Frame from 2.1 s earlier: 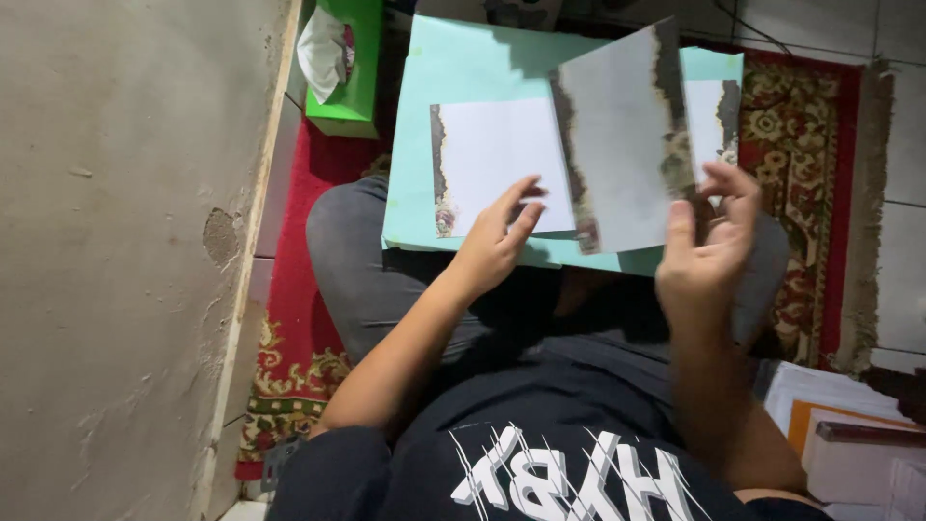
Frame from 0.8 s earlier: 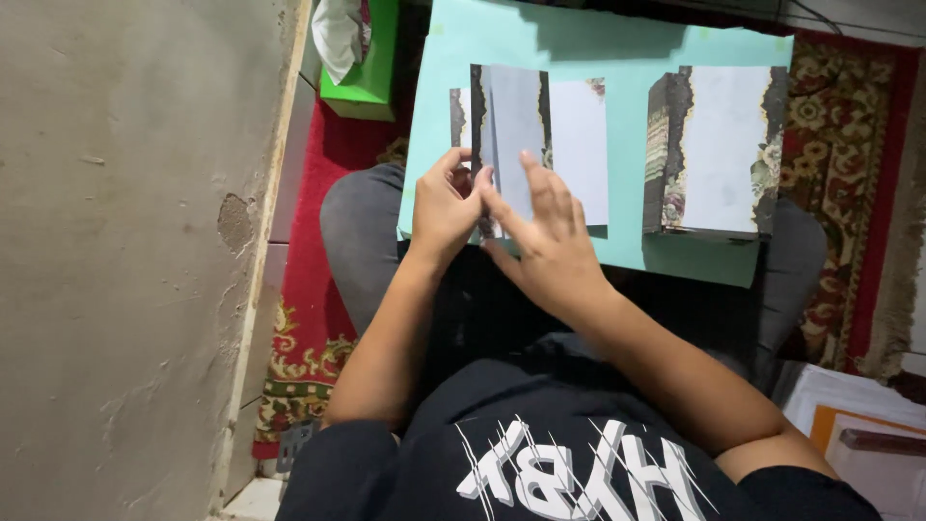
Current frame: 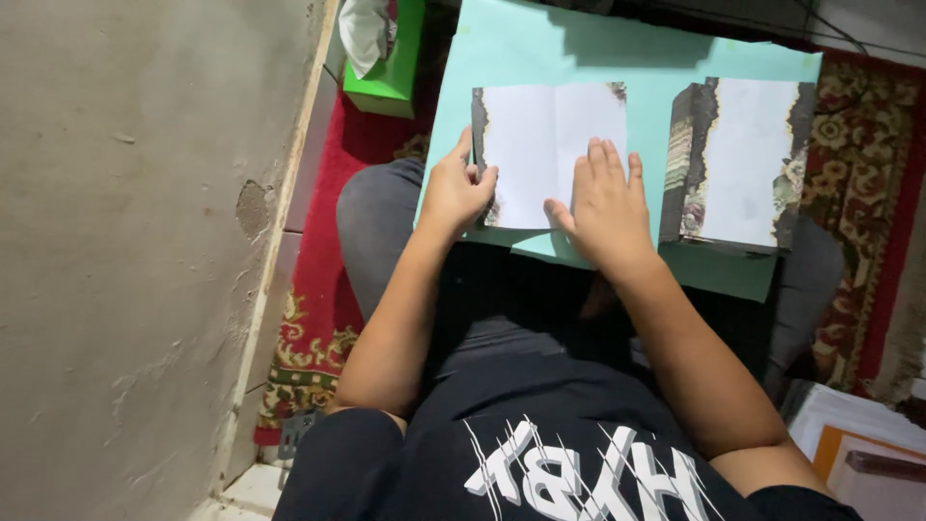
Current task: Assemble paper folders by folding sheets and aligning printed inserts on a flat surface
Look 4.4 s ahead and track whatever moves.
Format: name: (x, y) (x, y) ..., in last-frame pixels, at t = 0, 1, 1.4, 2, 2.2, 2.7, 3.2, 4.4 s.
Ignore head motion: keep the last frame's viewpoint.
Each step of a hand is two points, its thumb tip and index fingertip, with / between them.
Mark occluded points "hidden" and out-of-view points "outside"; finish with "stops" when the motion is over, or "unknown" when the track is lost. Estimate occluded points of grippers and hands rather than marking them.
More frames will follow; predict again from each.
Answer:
left hand: (496, 173)/(475, 132) (493, 174)/(473, 132) (492, 167)/(470, 127) (547, 188)/(552, 145) (549, 195)/(546, 145) (543, 187)/(539, 136) (546, 178)/(542, 134) (574, 114)/(575, 65)
right hand: (545, 202)/(579, 162) (528, 241)/(552, 164) (532, 242)/(557, 160) (566, 213)/(560, 157) (559, 185)/(558, 129) (558, 196)/(553, 140) (556, 153)/(568, 102) (581, 190)/(606, 140)

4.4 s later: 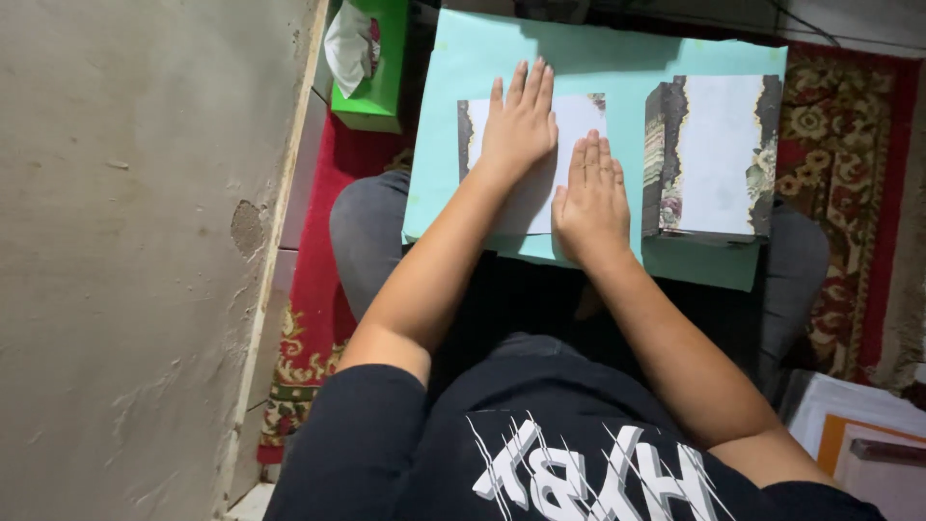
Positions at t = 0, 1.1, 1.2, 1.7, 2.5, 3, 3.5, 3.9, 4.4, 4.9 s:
floral-bordered folded card: (719, 155) (757, 130) (759, 124) (747, 133) (718, 157) (732, 150) (756, 99) (671, 116) (718, 155) (723, 156)
floral-bordered folded card: hidden hidden hidden hidden hidden hidden (587, 208) (529, 214) (536, 202) (564, 193)
left hand: (551, 119)/(548, 72) (539, 166)/(538, 120) (538, 166)/(537, 119) (536, 172)/(539, 126) (536, 170)/(539, 134) (537, 171)/(538, 134) (525, 169)/(533, 143) (471, 174)/(488, 163) (517, 272)/(540, 241) (547, 287)/(534, 228)
right hand: (561, 192)/(581, 142) (695, 199)/(690, 204) (791, 174)/(774, 202) (761, 143)/(810, 115) (689, 197)/(752, 157) (707, 189)/(746, 170) (776, 176)/(782, 205) (669, 189)/(671, 216) (700, 188)/(728, 167) (594, 223)/(603, 184)

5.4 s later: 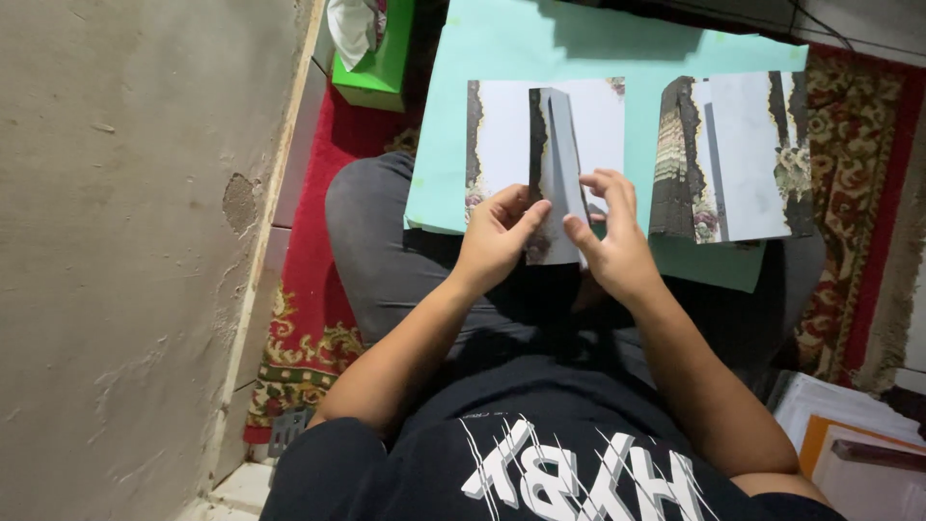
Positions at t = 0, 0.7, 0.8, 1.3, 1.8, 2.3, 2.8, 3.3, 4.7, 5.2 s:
floral-bordered folded card: (557, 177) (548, 156) stops
left hand: (548, 202)/(553, 198) (491, 178)/(494, 157) (493, 177)/(495, 157) (489, 171)/(491, 153) (489, 169)/(488, 151) (535, 179)/(550, 155) (544, 176)/(543, 130) (545, 171)/(539, 125) (570, 116)/(556, 69) (562, 181)/(556, 132)
right hand: (566, 215)/(583, 182) (584, 216)/(598, 191) (570, 221)/(598, 199) (539, 233)/(591, 163) (540, 231)/(587, 162) (543, 231)/(587, 161) (555, 216)/(551, 165) (557, 159)/(546, 103) (573, 193)/(604, 147) (571, 168)/(606, 122)

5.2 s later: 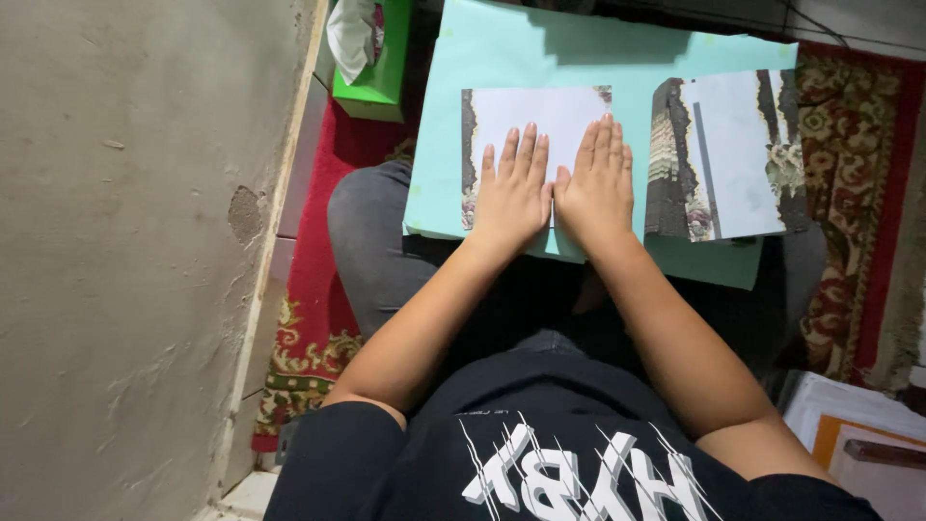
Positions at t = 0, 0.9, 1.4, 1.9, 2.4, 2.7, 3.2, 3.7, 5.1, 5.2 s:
floral-bordered folded card: (738, 155) (738, 155) (738, 155) (731, 151) (733, 147) (734, 154) (567, 157) (548, 150) (528, 153) (529, 154)
left hand: (551, 184)/(544, 136) (549, 173)/(543, 126) (556, 169)/(546, 119) (549, 181)/(545, 132) (546, 182)/(543, 133) (539, 177)/(540, 140) (412, 153)/(428, 105) (514, 193)/(494, 160) (515, 191)/(498, 139) (515, 190)/(498, 138)
right hand: (560, 171)/(593, 125) (561, 179)/(594, 132) (561, 179)/(593, 133) (705, 174)/(749, 136) (727, 182)/(769, 143) (815, 166)/(799, 183) (610, 171)/(623, 121) (588, 179)/(619, 128) (525, 202)/(520, 157) (522, 181)/(519, 138)

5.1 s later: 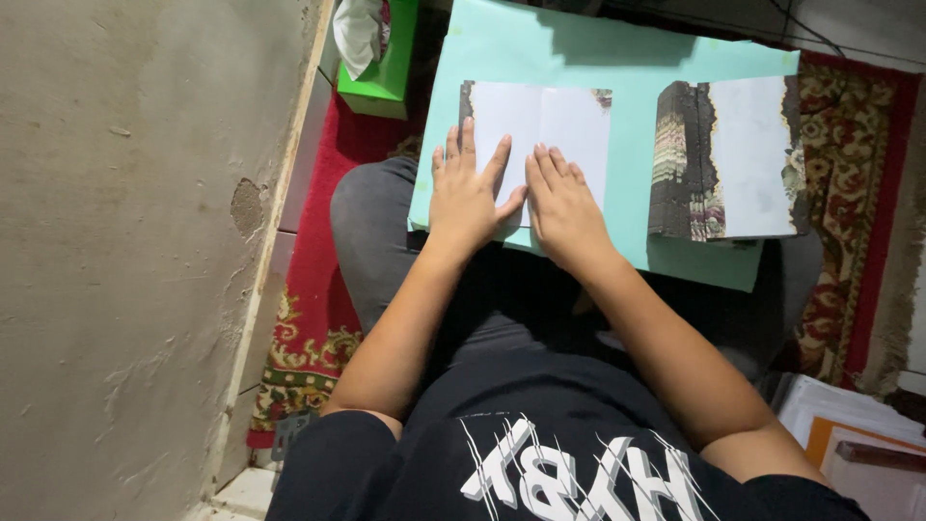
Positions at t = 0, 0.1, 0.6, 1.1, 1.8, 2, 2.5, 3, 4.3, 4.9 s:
floral-bordered folded card: (535, 155) (536, 155) (537, 155) (537, 154) (535, 153) (535, 155) (539, 174) (557, 129) (532, 170) (531, 170)
left hand: (524, 191)/(508, 139) (524, 191)/(508, 139) (524, 189)/(508, 136) (522, 186)/(509, 135) (551, 112)/(553, 71) (544, 113)/(532, 80) (548, 88)/(529, 96) (478, 119)/(459, 86) (537, 178)/(540, 142) (540, 160)/(538, 114)
right hand: (533, 203)/(530, 158) (531, 182)/(529, 139) (538, 126)/(587, 82) (544, 130)/(559, 87) (562, 200)/(594, 151) (562, 204)/(591, 154) (578, 194)/(628, 144) (628, 152)/(656, 174) (589, 166)/(602, 120) (575, 200)/(583, 163)

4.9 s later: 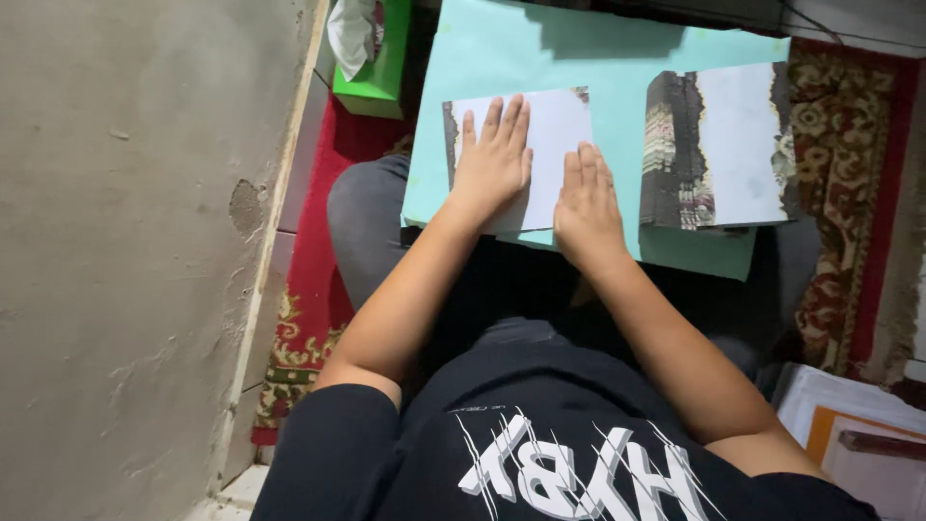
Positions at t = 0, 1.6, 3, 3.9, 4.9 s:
floral-bordered folded card: (738, 145) hidden (524, 154) stops
left hand: (530, 152)/(525, 106) (511, 138)/(520, 117) (480, 174)/(476, 135) (472, 174)/(464, 139) (477, 177)/(465, 140)

